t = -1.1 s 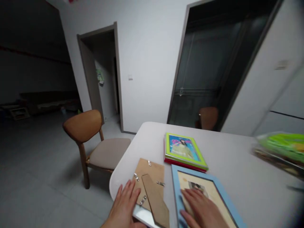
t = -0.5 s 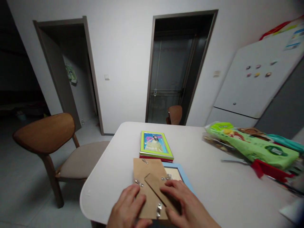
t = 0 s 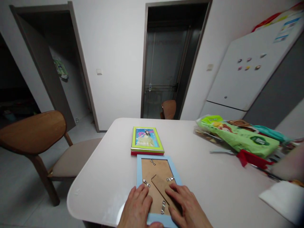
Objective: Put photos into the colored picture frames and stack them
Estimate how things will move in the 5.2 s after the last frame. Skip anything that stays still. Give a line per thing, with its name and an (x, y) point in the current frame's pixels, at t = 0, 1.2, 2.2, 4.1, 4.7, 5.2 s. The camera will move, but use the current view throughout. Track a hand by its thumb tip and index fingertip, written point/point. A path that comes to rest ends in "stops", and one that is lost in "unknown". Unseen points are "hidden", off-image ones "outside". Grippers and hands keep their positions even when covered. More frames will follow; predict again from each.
light blue picture frame: (159, 189) (154, 192) (152, 193) (197, 174) (206, 169) (205, 171)
brown backing board of blue frame: (158, 186) (154, 188) (152, 185) (173, 173) hidden hidden
left hand: outside/(154, 201) outside/(151, 218) outside/(148, 220) (202, 209)/(180, 171) (197, 191)/(192, 174) (141, 154)/(141, 153)
right hand: (170, 207)/(163, 191) (171, 185)/(165, 186) (151, 194)/(140, 189) (204, 168)/(202, 161) (218, 162)/(215, 157) (147, 153)/(144, 147)

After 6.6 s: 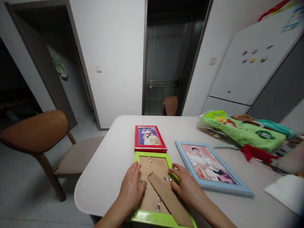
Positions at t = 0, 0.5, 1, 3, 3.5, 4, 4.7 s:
lime green picture frame: (159, 189) (154, 185) (154, 182) (148, 165) (148, 165) (157, 177) (162, 183)
brown backing board of green frame: (157, 186) (154, 184) (154, 184) (153, 167) (121, 169) (110, 179) (110, 179)
photo of woman in yellow dress: hidden hidden hidden hidden (150, 163) (150, 163) (135, 179)
left hand: (143, 184)/(141, 167) (138, 188)/(138, 166) (138, 186)/(139, 167) (143, 176)/(140, 161) (109, 170)/(113, 166) (136, 186)/(129, 163) (120, 187)/(120, 173)
right hand: (175, 182)/(169, 172) (157, 177)/(153, 174) (147, 169)/(146, 168) unknown

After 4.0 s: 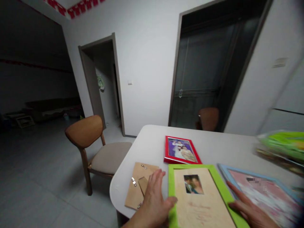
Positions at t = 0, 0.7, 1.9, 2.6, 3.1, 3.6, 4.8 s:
lime green picture frame: (202, 198) (205, 208) (209, 206) (209, 206) (209, 206) (209, 206) (204, 198)
brown backing board of green frame: (141, 186) (141, 186) (141, 186) (145, 186) (146, 190) (199, 201) (199, 198)
photo of woman in yellow dress: (199, 198) (168, 193) (215, 210) (202, 208) (206, 208) hidden hidden
left hand: (173, 201)/(163, 173) (154, 196)/(153, 181) (188, 206)/(181, 185) (169, 225)/(168, 197) (138, 216)/(141, 195) outside/(196, 216) outside/(194, 226)
right hand: (224, 194)/(223, 183) (225, 203)/(220, 189) unknown

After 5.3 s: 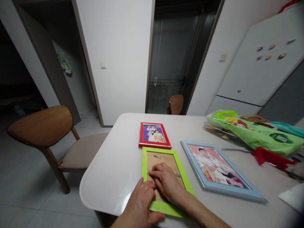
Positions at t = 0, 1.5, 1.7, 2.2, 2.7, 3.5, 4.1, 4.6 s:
lime green picture frame: (164, 179) (213, 165) (226, 163) (217, 163) stops
brown backing board of green frame: (161, 174) (196, 171) hidden hidden hidden hidden hidden hidden
photo of woman in yellow dress: hidden (214, 165) (225, 162) (214, 161) (217, 164) stops
red picture frame: (154, 135) (154, 135) (154, 135) (154, 135) (153, 139) (164, 186) (160, 187) (161, 185)
left hand: (164, 221)/(159, 201) (218, 199)/(184, 155) (229, 182)/(199, 154) (192, 170)/(181, 155) (149, 151)/(148, 152) (193, 222)/(198, 210) (146, 188)/(142, 165) (145, 188)/(143, 166)
right hand: (153, 176)/(148, 178) (220, 163)/(213, 154) (233, 154)/(229, 147) (220, 151)/(216, 145) (155, 155)/(151, 150) (181, 181)/(175, 166) (176, 175)/(170, 172) (148, 170)/(147, 171)

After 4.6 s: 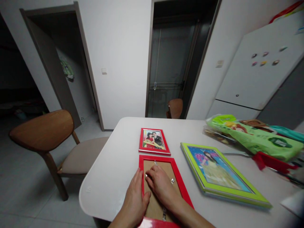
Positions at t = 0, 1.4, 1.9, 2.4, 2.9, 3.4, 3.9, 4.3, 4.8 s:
red picture frame: (161, 191) (166, 196) (166, 191) (169, 186) (168, 190) (164, 189) stops
brown backing board of red frame: (161, 190) (159, 187) (121, 184) (113, 183) stops
purple wedding photo: hidden hidden (165, 190) (163, 181) (134, 179) (138, 184) (140, 165) (170, 182) (166, 185)
left hand: (146, 194)/(143, 171) (146, 176)/(145, 173) (111, 170)/(110, 169) (184, 212)/(186, 184) (122, 185)/(117, 172) (128, 204)/(128, 183) (135, 187)/(138, 168) (150, 185)/(143, 168) (156, 208)/(157, 186)
right hand: (149, 175)/(147, 177) (166, 189)/(159, 176) (183, 185)/(181, 168) (180, 171)/(182, 158) (184, 180)/(181, 167) (163, 180)/(160, 172) (148, 166)/(145, 165) (175, 168)/(169, 161) (171, 171)/(168, 168)

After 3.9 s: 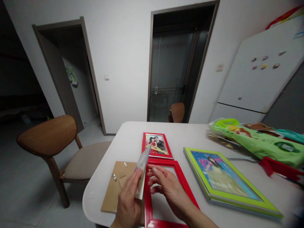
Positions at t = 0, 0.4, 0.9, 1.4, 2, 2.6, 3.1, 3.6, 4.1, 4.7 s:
brown backing board of red frame: (120, 186) (120, 186) (120, 186) (123, 186) (149, 190) (169, 189) (168, 188) (166, 187) (163, 186) (162, 189)
purple wedding photo: (143, 170) (174, 188) (170, 191) (169, 192) (169, 192) hidden hidden hidden hidden hidden
left hand: (139, 192)/(142, 173) (154, 190)/(146, 174) (161, 215)/(161, 192) outside/(120, 195) (152, 223)/(151, 197) outside/(165, 204) outside/(163, 215) outside/(164, 217) outside/(162, 219) outside/(162, 219)
right hand: (152, 171)/(148, 170) (179, 174)/(173, 166) (175, 176)/(172, 174) (134, 208)/(134, 187) (172, 213)/(161, 193) (182, 194)/(176, 187) (184, 194)/(176, 187) (174, 221)/(163, 210) (155, 188)/(151, 188) (159, 163)/(159, 165)

